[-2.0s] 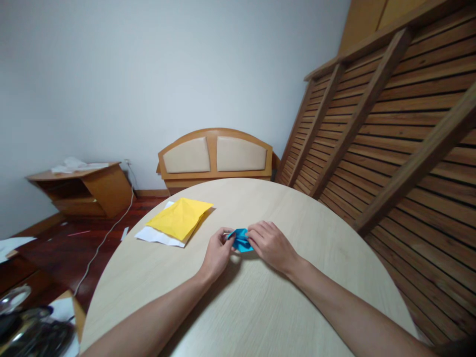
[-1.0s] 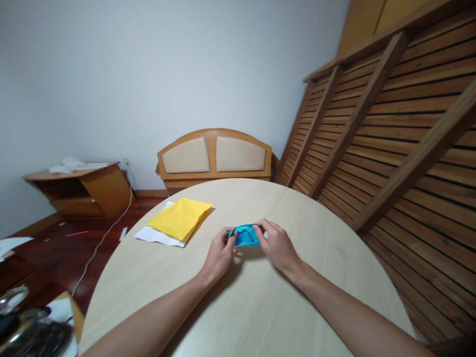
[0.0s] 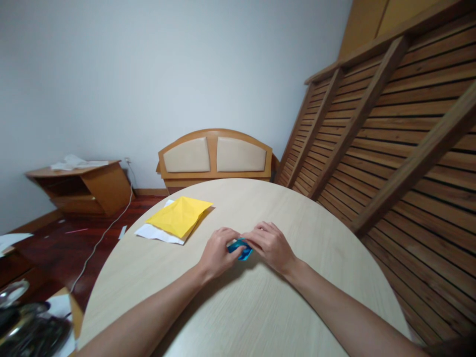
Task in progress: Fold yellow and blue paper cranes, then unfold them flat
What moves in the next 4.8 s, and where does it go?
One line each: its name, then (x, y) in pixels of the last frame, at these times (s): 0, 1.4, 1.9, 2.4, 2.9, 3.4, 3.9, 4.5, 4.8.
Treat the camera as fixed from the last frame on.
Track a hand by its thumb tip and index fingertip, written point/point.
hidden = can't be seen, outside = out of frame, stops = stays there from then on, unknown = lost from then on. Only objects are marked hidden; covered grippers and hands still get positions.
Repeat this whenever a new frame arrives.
blue origami paper: (240, 249) (234, 239) (234, 239) (237, 243) (232, 237) (233, 230) (241, 241) (246, 227) (249, 228)
left hand: (242, 247)/(246, 243) (231, 227)/(225, 236) (231, 226)/(224, 235) (241, 239)/(238, 238) unknown
right hand: (244, 241)/(241, 240) (243, 246)/(235, 243) (243, 248)/(240, 247) (242, 244)/(242, 244) (250, 243)/(245, 243) (252, 240)/(247, 230) (249, 239)/(246, 220) (260, 222)/(265, 212) (262, 219)/(261, 218)

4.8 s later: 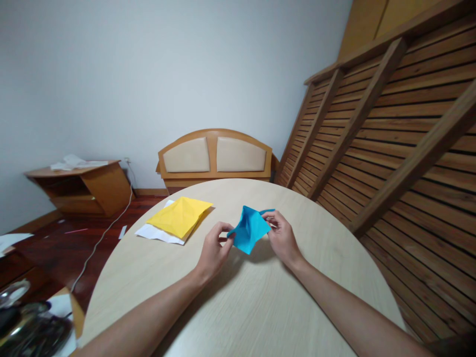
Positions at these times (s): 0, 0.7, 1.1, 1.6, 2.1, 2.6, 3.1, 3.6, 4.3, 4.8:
blue origami paper: (249, 228) (247, 237) (248, 240) (244, 235) (246, 228) (239, 225) (233, 228) (210, 215) (178, 215) (170, 218)
left hand: (234, 235)/(235, 232) (238, 237)/(231, 217) (243, 237)/(242, 228) (234, 229)/(234, 237) (228, 229)/(225, 234) (225, 226)/(221, 233) (216, 217)/(215, 222) (195, 202)/(194, 204) unknown
right hand: (262, 219)/(261, 218) (251, 232)/(245, 230) (250, 242)/(243, 237) (257, 225)/(252, 226) (266, 213)/(268, 211) (263, 225)/(254, 218) (261, 235)/(254, 237) (235, 235)/(226, 240) (184, 237)/(175, 233) (177, 223)/(189, 205)

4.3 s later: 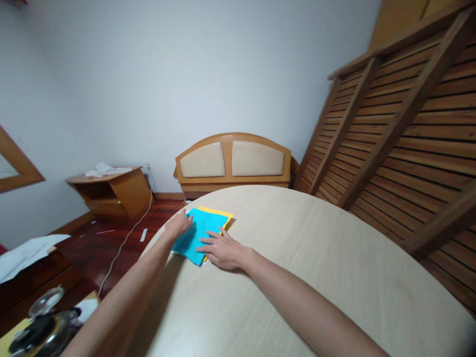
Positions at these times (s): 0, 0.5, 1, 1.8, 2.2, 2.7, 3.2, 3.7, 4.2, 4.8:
blue origami paper: (199, 234) (190, 235) (177, 232) (180, 236) (180, 236) (180, 236) (180, 236) (180, 235) (197, 232) (275, 260)
right hand: (205, 257)/(196, 252) (198, 240)/(209, 219) (261, 235)/(260, 223) (274, 253)/(272, 235) unknown

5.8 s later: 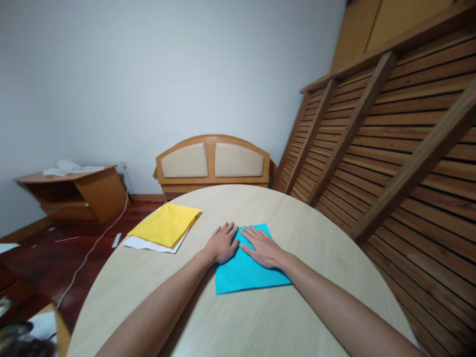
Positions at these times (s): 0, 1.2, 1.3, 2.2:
blue origami paper: (250, 258) (249, 247) (249, 248) (249, 240)
left hand: (239, 239)/(238, 226) (245, 248)/(245, 231) (246, 248)/(245, 232) (240, 248)/(243, 231)
right hand: (239, 245)/(240, 230) (246, 251)/(244, 232) (248, 249)/(246, 232) (252, 252)/(249, 233)

